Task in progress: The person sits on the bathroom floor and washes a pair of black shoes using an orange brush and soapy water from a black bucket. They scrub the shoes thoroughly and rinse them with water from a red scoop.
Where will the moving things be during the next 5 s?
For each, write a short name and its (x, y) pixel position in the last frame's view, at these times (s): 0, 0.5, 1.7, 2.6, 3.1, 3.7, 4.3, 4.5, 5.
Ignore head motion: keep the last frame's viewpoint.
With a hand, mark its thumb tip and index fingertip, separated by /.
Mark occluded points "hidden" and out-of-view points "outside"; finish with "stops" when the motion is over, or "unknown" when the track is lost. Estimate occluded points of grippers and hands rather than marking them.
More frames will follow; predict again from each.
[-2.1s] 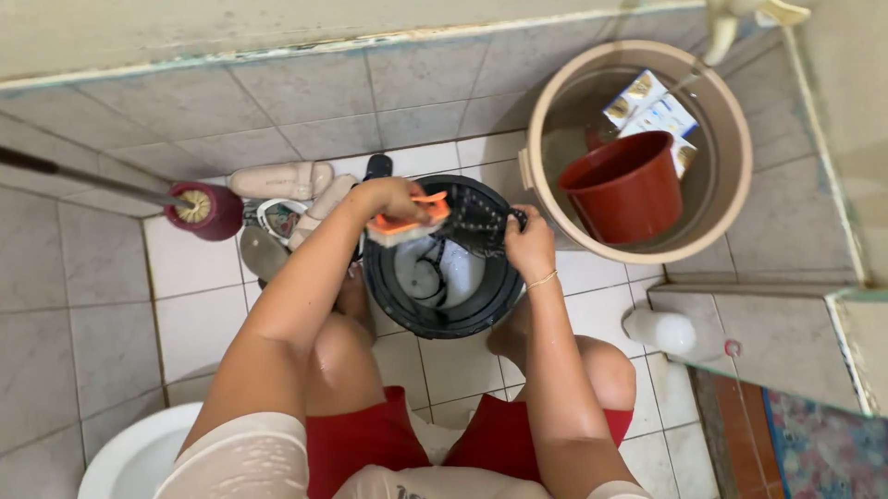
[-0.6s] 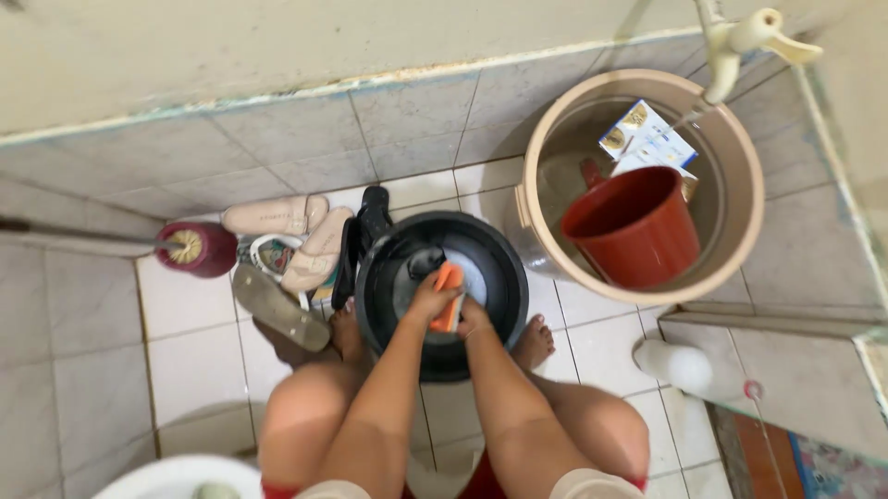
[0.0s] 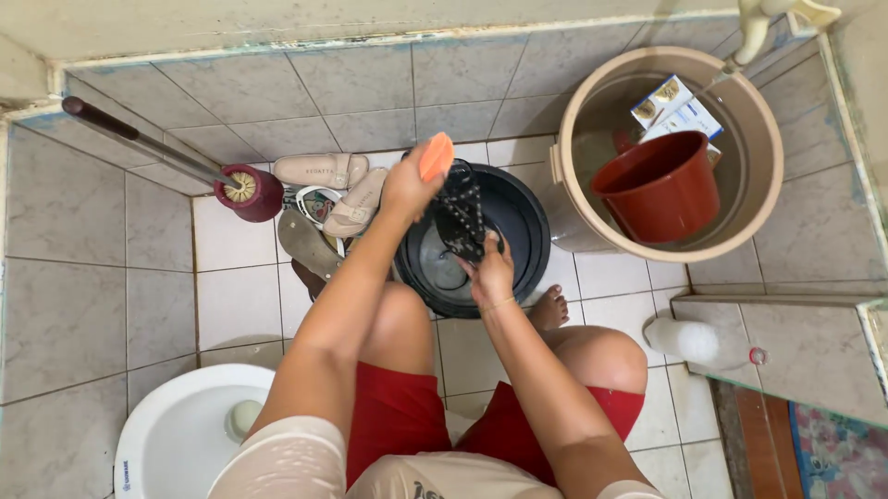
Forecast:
orange scrub brush: (433, 161) (459, 208) (413, 172) (466, 195) (529, 244) (575, 280) (509, 220) (518, 225) (528, 245)
black strappy sandal: (459, 211) (416, 184) (427, 198) (457, 189) (513, 228) (568, 260) (495, 246) (494, 231) (500, 214)
left hand: (444, 178)/(433, 149) (455, 208)/(449, 171) (431, 189)/(416, 179) (473, 216)/(471, 183) (521, 264)/(529, 234) (575, 308)/(581, 274) (511, 244)/(507, 217) (518, 245)/(518, 212) (526, 261)/(519, 237)
right hand: (493, 234)/(488, 226) (461, 209)/(450, 205) (460, 221)/(449, 213) (491, 224)/(482, 216) (539, 270)/(537, 261) (592, 308)/(589, 299) (521, 270)/(516, 261) (523, 266)/(520, 257) (527, 262)/(517, 255)

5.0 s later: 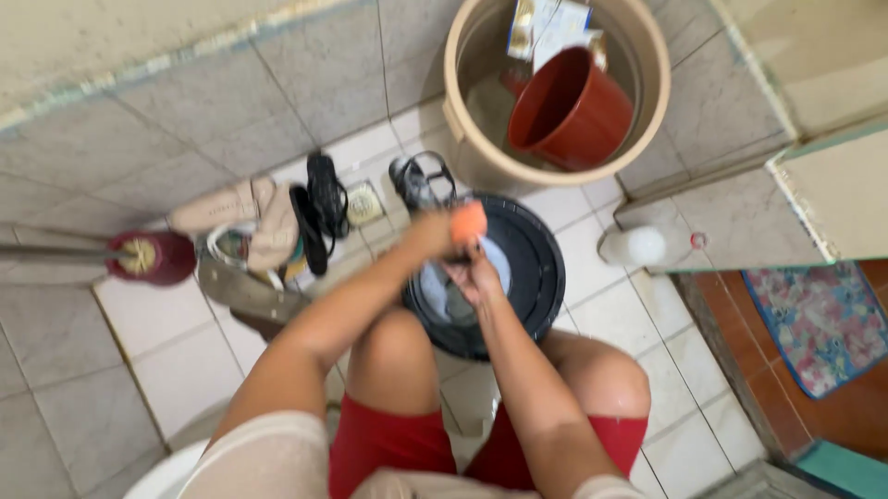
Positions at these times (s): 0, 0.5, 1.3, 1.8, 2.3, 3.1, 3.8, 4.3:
orange scrub brush: (466, 223) (448, 230) (438, 207) (456, 246) (422, 196) (440, 229) (446, 241) (428, 201)
black strappy sandal: (430, 201) (437, 235) (428, 227) (414, 210) (429, 229) (428, 221) (423, 210) (433, 233)
left hand: (468, 239)/(456, 218) (460, 246)/(451, 225) (448, 224)/(439, 196) (451, 269)/(444, 232) (434, 221)/(433, 197) (439, 252)/(433, 212) (444, 260)/(444, 227) (437, 229)/(426, 201)
right hand: (471, 240)/(460, 236) (475, 255)/(468, 250) (456, 255)/(452, 242) (448, 258)/(445, 239) (454, 258)/(452, 243) (465, 253)/(455, 246) (462, 251)/(447, 246) (449, 269)/(449, 252)

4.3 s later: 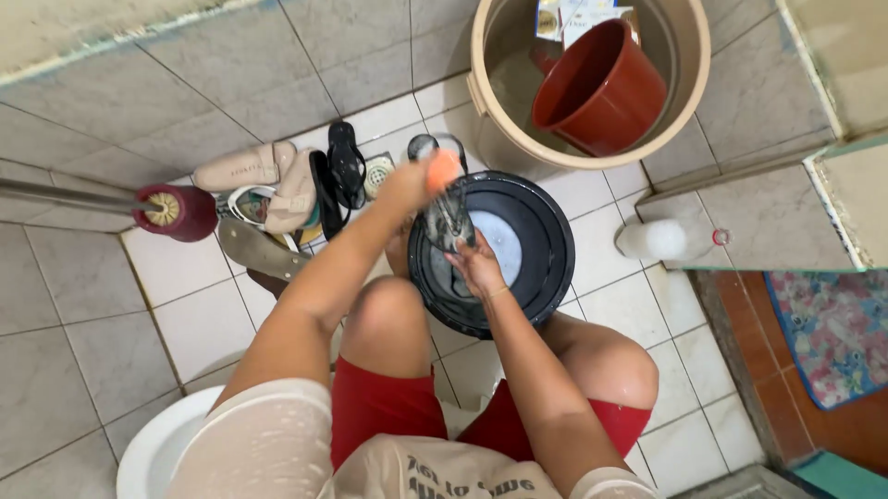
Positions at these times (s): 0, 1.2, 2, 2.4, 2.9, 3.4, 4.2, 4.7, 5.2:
orange scrub brush: (440, 172) (430, 169) (440, 181) (393, 162) (408, 190) (415, 188) (406, 175) (446, 212) (456, 228)
black strappy sandal: (444, 205) (444, 206) (450, 215) (429, 217) (437, 232) (432, 239) (434, 231) (425, 253) (429, 243)
left hand: (448, 201)/(438, 172) (447, 195)/(426, 162) (451, 203)/(432, 166) (405, 180)/(383, 153) (421, 206)/(401, 181) (423, 207)/(408, 177) (423, 199)/(411, 179) (444, 232)/(445, 196) (446, 228)/(445, 194)
right hand: (458, 243)/(459, 225) (470, 244)/(469, 225) (481, 241)/(483, 227) (470, 251)/(470, 232) (443, 259)/(463, 222) (442, 262)/(438, 243) (451, 264)/(449, 246) (446, 264)/(435, 250) (449, 257)/(447, 236)

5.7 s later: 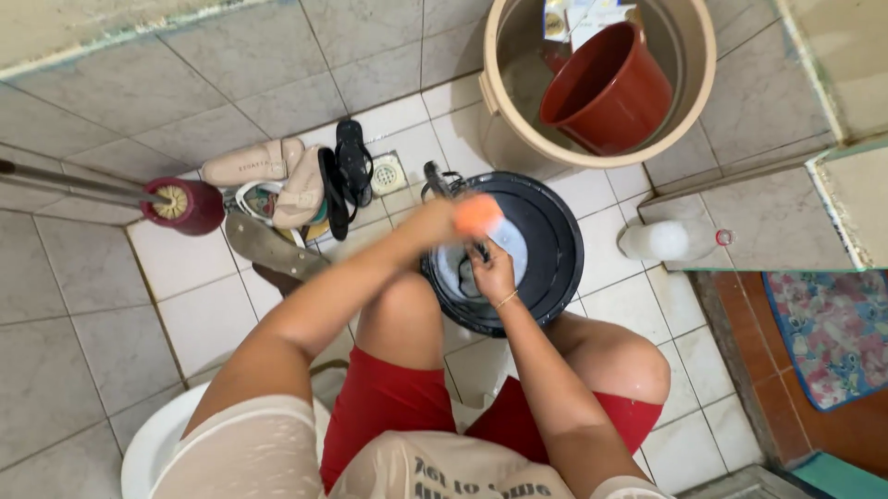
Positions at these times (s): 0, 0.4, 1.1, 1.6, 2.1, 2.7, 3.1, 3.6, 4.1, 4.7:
orange scrub brush: (475, 216) (452, 162) (433, 169) (434, 187) (502, 222) (522, 237) (516, 218) (465, 201) (472, 252) (455, 191)
black strappy sandal: (454, 211) (459, 215) (456, 215) (458, 201) (496, 245) (515, 253) (515, 240) (522, 250) (505, 240) (482, 223)
left hand: (472, 221)/(484, 193) (453, 198)/(442, 168) (447, 176)/(427, 151) (452, 186)/(433, 170) (498, 248)/(500, 197) (509, 264)/(515, 219) (515, 250)/(514, 204) (474, 218)/(465, 183) (504, 250)/(509, 193) (493, 214)/(480, 181)
right hand: (470, 250)/(471, 236) (471, 253)/(475, 240) (472, 256)/(477, 228) (451, 216)/(458, 206) (481, 245)/(482, 226) (494, 256)/(495, 242) (495, 259)/(495, 239) (505, 255)/(514, 225) (509, 229)/(496, 224) (518, 176)/(515, 184)

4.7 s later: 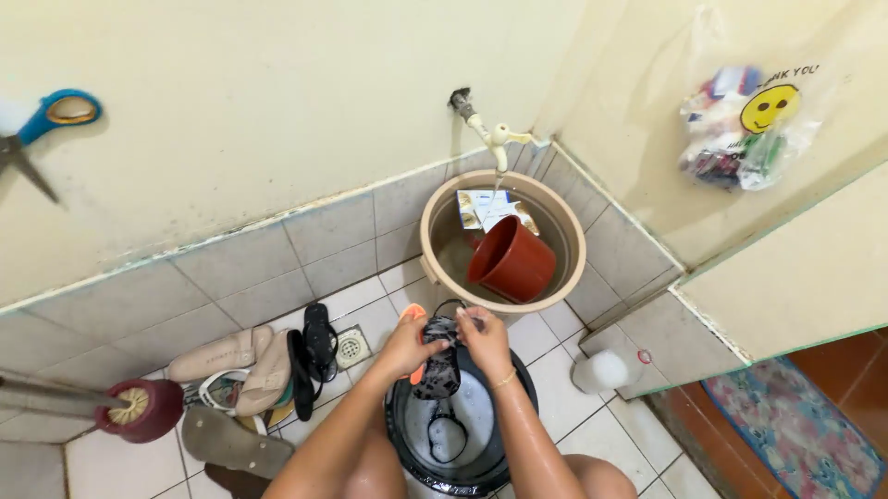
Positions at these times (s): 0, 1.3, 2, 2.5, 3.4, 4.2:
orange scrub brush: (413, 333) (409, 317) (433, 327) (441, 353) (434, 336) (449, 380)
black strappy sandal: (438, 356) (438, 335) (459, 358) (463, 380) (414, 355) (410, 358)
left hand: (446, 346)/(432, 323) (442, 316)/(425, 300) (466, 367)/(462, 337) (455, 367)/(459, 301) (437, 356)/(424, 330) (452, 390)/(454, 371)
right hand: (460, 313)/(459, 320) (518, 161)/(526, 143) (475, 370)/(481, 343) (466, 388)/(467, 381) (434, 393)/(435, 375) (437, 389)/(438, 378)

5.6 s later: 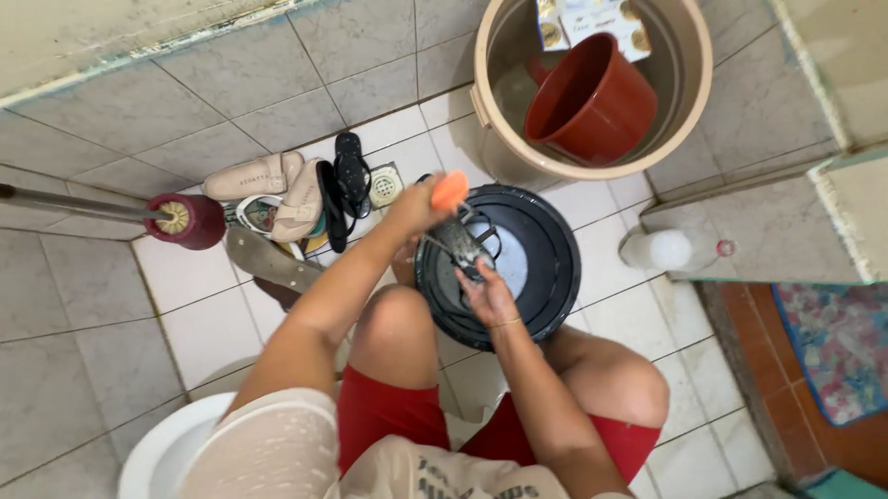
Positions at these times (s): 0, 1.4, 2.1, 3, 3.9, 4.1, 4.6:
orange scrub brush: (448, 193) (429, 175) (443, 171) (472, 221) (438, 183) (462, 215) (421, 168)
left hand: (458, 221)/(455, 184) (438, 194)/(425, 163) (450, 203)/(447, 175) (462, 241)/(473, 208) (447, 199)/(441, 176) (460, 230)/(460, 200) (431, 188)/(423, 155)
right hand: (479, 265)/(470, 257) (497, 258)/(485, 247) (490, 266)/(482, 254) (481, 261)/(479, 247) (490, 261)/(484, 248) (487, 260)/(481, 249) (490, 253)/(475, 242)

